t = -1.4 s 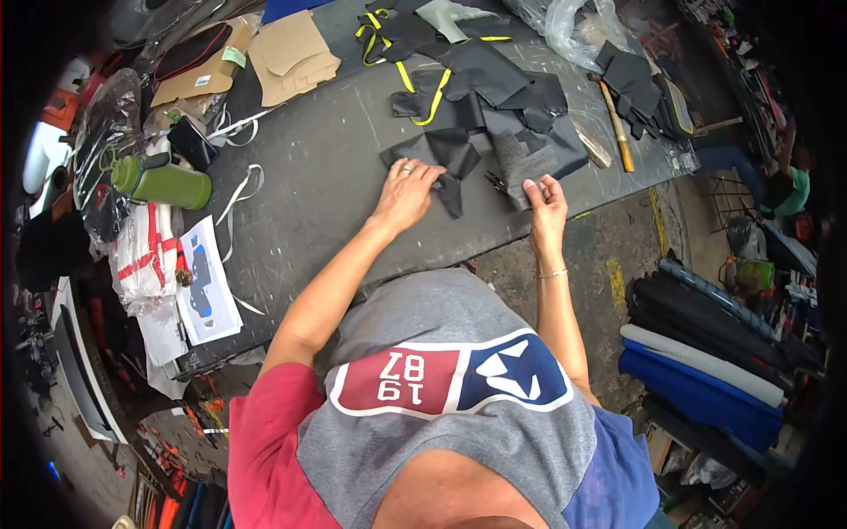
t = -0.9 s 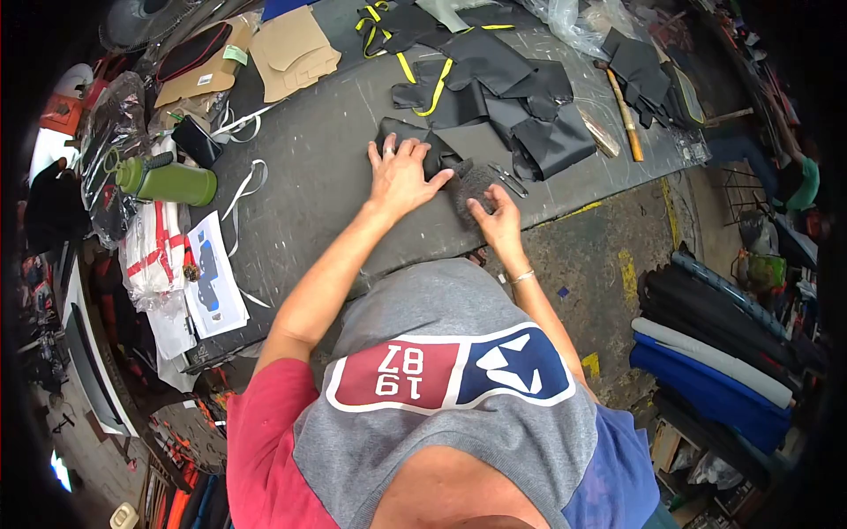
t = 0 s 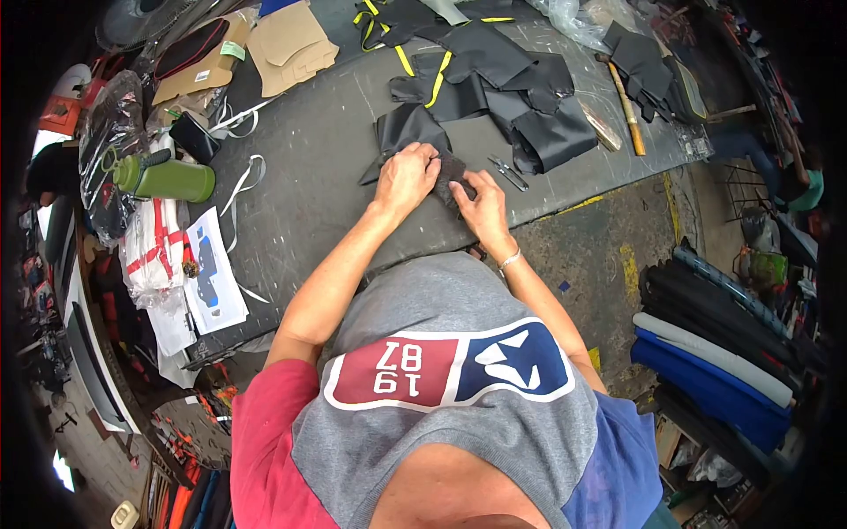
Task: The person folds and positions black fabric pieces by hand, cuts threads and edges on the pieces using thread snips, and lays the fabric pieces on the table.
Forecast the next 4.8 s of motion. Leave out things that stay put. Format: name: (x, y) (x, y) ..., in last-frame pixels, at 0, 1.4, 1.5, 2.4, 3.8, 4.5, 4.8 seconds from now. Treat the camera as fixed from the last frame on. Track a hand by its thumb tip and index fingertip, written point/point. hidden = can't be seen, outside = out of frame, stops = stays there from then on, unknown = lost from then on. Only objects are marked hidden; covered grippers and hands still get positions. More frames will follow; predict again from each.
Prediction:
black sewn fabric sleeve with tab: (408, 136) (406, 133) (411, 129) (427, 159) (434, 171) (432, 178) (429, 178)
left hand: (436, 161)/(431, 152) (443, 162)/(438, 156) (446, 159)/(441, 155) (411, 144)/(390, 137) (415, 140)/(422, 137) (429, 168)/(428, 160) (429, 163)/(430, 160)
right hand: (456, 186)/(463, 176) (445, 167)/(449, 161) (443, 166)/(450, 164) (451, 184)/(450, 169) (448, 193)/(436, 171) (427, 189)/(417, 169) (440, 199)/(427, 192)

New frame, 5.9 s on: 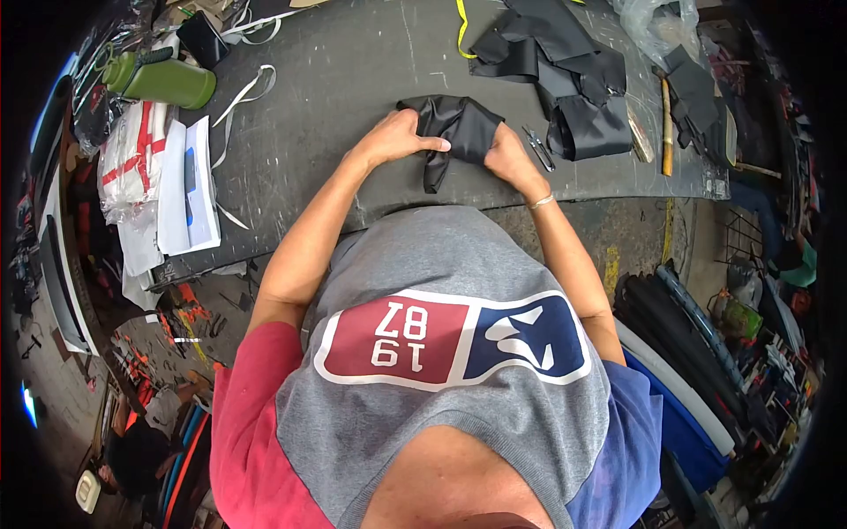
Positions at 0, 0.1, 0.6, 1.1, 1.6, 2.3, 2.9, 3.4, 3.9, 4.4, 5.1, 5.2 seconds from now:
black sewn fabric sleeve with tab: (454, 130) (453, 129) (463, 134) (460, 139) (453, 142) (445, 137) (455, 122) (477, 162) (442, 178) (465, 130) (448, 132) (447, 132)
left hand: (450, 148)/(406, 139) (447, 153)/(406, 142) (452, 168)/(409, 159) (451, 165)/(430, 143) (439, 166)/(417, 151) (422, 114)/(399, 96) (430, 119)/(428, 105) (461, 134)/(478, 147) (451, 135)/(458, 150) (439, 108)/(421, 88) (420, 117)/(399, 93) (416, 114)/(397, 92)
right hand: (478, 143)/(471, 122) (471, 143)/(464, 121) (515, 127)/(507, 121) (480, 143)/(485, 154) (445, 170)/(480, 178) (445, 171)/(465, 168) (525, 134)/(514, 139) (488, 130)/(461, 135) (477, 156)/(456, 150) (503, 126)/(501, 128) (498, 135)/(497, 128) (497, 138)/(497, 134)

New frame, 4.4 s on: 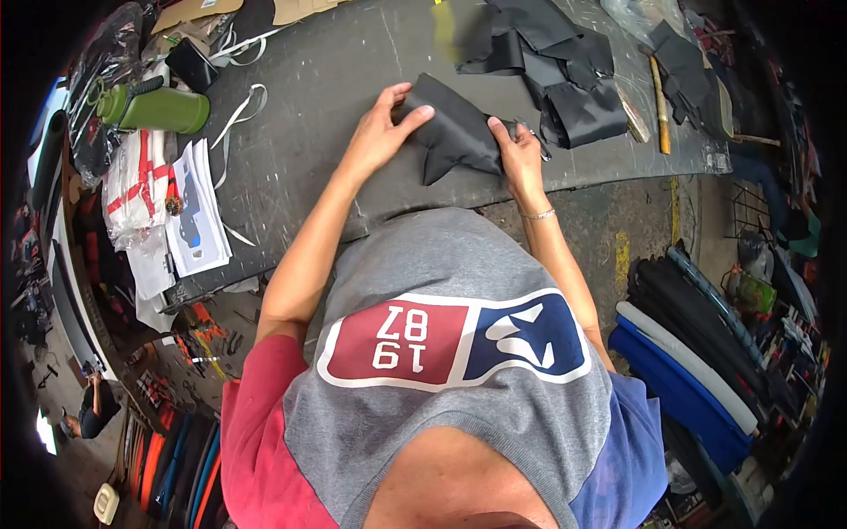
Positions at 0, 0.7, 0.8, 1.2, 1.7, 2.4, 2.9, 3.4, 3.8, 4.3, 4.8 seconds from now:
black sewn fabric sleeve with tab: (455, 128) (439, 131) (438, 132) (437, 131) (437, 133) (438, 133) (443, 130) (439, 129) (435, 121) (434, 114) (450, 106)
left hand: (426, 109)/(407, 92) (411, 120)/(388, 98) (406, 118)/(385, 98) (402, 105)/(391, 105) (399, 110)/(388, 112) (402, 114)/(383, 109) (400, 102)/(388, 109) (397, 101)/(389, 110) (433, 119)/(439, 94) (433, 105)/(427, 73) (448, 111)/(448, 82)
right hand: (493, 120)/(491, 122) (488, 130)/(487, 123) (488, 133)/(488, 129) (477, 130)/(479, 127) (477, 137)/(477, 138) (489, 122)/(486, 113) (486, 103)/(489, 109) (490, 101)/(497, 106) (437, 128)/(438, 100) (441, 105)/(444, 76) (466, 112)/(481, 112)

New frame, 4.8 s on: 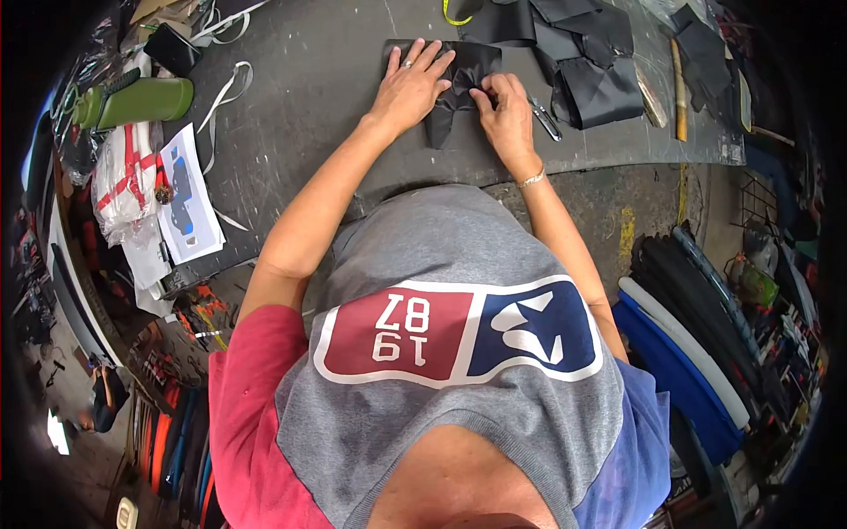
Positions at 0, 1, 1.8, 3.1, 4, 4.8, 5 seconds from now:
black sewn fabric sleeve with tab: (453, 79) (447, 87) (439, 96) (445, 104) (437, 97) (444, 102) (457, 64)
left hand: (451, 84)/(451, 53) (478, 123)/(480, 78) (409, 64)/(388, 63) (390, 71)/(388, 67) (421, 77)/(422, 49) (428, 79)/(428, 57) (432, 50)/(435, 34)
right hand: (470, 87)/(488, 87) (483, 111)/(494, 117) (474, 98)/(504, 75) (495, 77)/(502, 70) (452, 89)/(463, 57) (461, 86)/(476, 56) (504, 64)/(513, 55)

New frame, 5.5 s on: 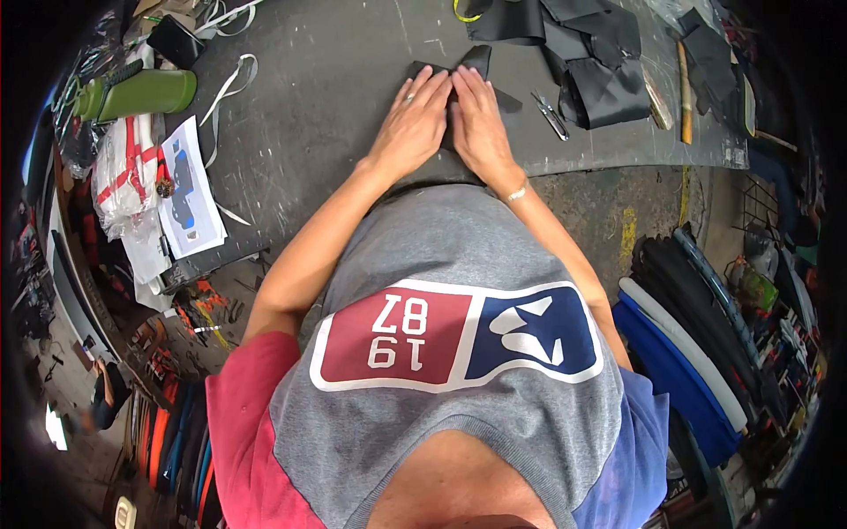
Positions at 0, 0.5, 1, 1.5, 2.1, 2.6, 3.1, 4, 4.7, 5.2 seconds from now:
black sewn fabric sleeve with tab: (453, 103) (452, 105) (467, 94) (436, 67) (455, 104) (472, 109) (468, 115) (445, 95) (445, 91) (452, 101)
left hand: (441, 113)/(451, 80) (440, 105)/(434, 73) (423, 100)/(390, 63) (406, 89)/(418, 100) (422, 120)/(407, 107) (416, 123)/(412, 114) (418, 90)/(398, 109) (411, 76)/(397, 74) (436, 91)/(434, 60) (438, 94)/(432, 47)
right hand: (456, 107)/(455, 76) (459, 115)/(481, 78) (493, 69)/(492, 79) (518, 80)/(506, 70) (493, 115)/(501, 119) (510, 128)/(520, 141) (533, 92)/(528, 93) (466, 85)/(473, 58) unknown

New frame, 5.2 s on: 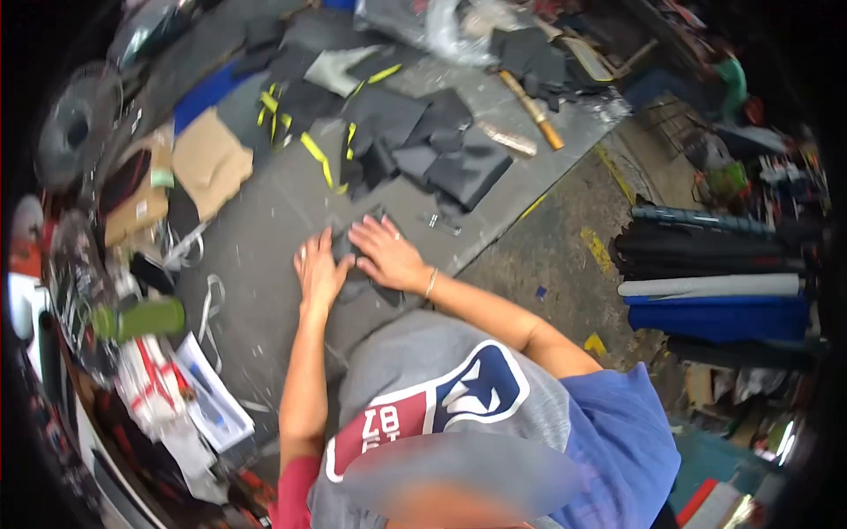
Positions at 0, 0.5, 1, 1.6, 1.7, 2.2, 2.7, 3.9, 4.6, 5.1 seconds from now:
black sewn fabric sleeve with tab: (357, 262) (385, 253) (421, 217) (415, 232) (404, 240) (477, 151) (548, 59) (536, 52) stops
left hand: (350, 260)/(328, 228) (358, 253)/(355, 240) (333, 209)/(312, 197) stops
right hand: (361, 264)/(353, 235) (421, 249)/(424, 248) (457, 221)/(457, 210) (453, 232)/(453, 220) (448, 240)/(447, 229) (512, 168)/(507, 165) (562, 71)/(582, 67) (505, 58)/(509, 46) (445, 178)/(438, 177) (435, 223)/(428, 206)

